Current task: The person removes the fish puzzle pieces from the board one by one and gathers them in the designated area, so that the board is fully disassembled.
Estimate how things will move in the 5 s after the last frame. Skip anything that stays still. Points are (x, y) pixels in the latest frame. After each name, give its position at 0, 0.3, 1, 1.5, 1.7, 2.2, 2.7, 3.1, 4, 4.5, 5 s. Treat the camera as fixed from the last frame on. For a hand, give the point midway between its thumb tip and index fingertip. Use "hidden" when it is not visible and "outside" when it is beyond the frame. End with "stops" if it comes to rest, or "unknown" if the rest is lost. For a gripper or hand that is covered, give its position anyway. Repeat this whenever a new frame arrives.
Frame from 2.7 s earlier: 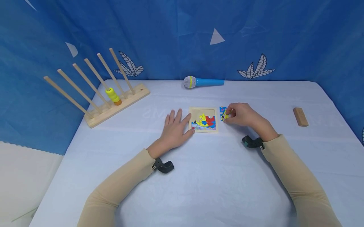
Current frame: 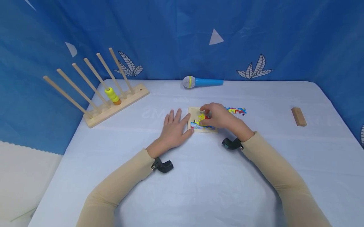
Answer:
yellow fish-body puzzle piece: (202, 118) (202, 118) (202, 118) (202, 117) (202, 117) (207, 113) (233, 113) stops
right hand: (200, 117) (200, 119) (199, 120) (200, 120) (200, 119) (207, 112) (233, 111) (234, 115) stops

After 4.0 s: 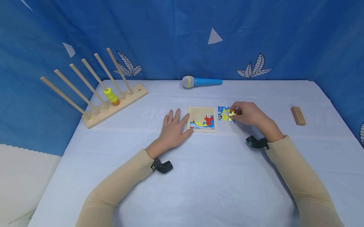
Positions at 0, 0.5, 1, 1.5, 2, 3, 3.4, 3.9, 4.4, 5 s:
right hand: (233, 115) (233, 115) (233, 116) (233, 116) (233, 116) (234, 115) (227, 114) (207, 119) stops

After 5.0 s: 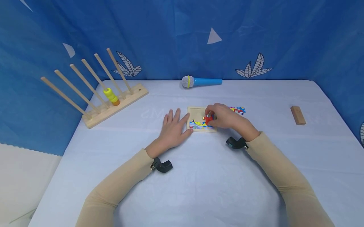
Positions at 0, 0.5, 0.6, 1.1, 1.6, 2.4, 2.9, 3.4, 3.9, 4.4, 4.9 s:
red fish-tail puzzle piece: (209, 119) (209, 117) (209, 118) (209, 117) (210, 117) (242, 112) (241, 116) stops
right hand: (207, 120) (207, 120) (207, 119) (208, 120) (209, 119) (243, 112) (241, 115) (242, 116) (243, 117) (239, 117) (237, 120)

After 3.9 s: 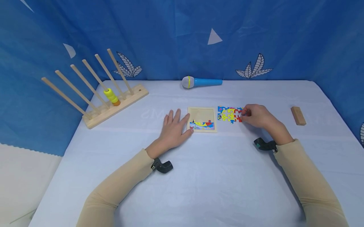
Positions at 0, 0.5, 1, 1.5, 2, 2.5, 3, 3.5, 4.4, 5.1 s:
right hand: (243, 118) (239, 118) (237, 120) (238, 120) (240, 120) (232, 116) (199, 116) (192, 123) (191, 126) (189, 126)

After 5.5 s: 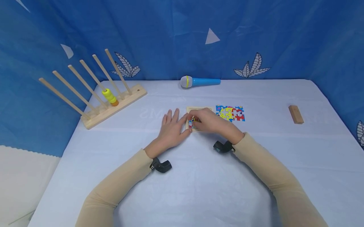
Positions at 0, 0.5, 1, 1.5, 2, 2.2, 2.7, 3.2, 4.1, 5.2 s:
light blue corner puzzle piece with pink spot: (192, 122) (210, 112) (222, 122) (220, 123) (219, 123) (219, 124) (219, 124) (220, 124) hidden hidden
right hand: (190, 122) (209, 111) (223, 121) (220, 122) (219, 123) (219, 123) (220, 123) (221, 123) (202, 121) (198, 125)

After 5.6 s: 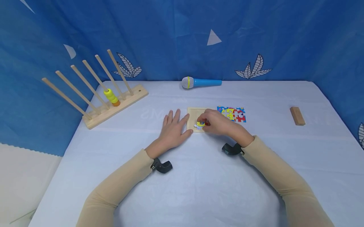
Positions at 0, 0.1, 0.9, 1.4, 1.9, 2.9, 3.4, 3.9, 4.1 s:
blue and yellow fish-belly puzzle piece: (200, 125) (200, 125) (199, 126) (213, 116) (231, 124) stops
right hand: (200, 126) (200, 126) (199, 126) (214, 115) (233, 123) (232, 126) stops

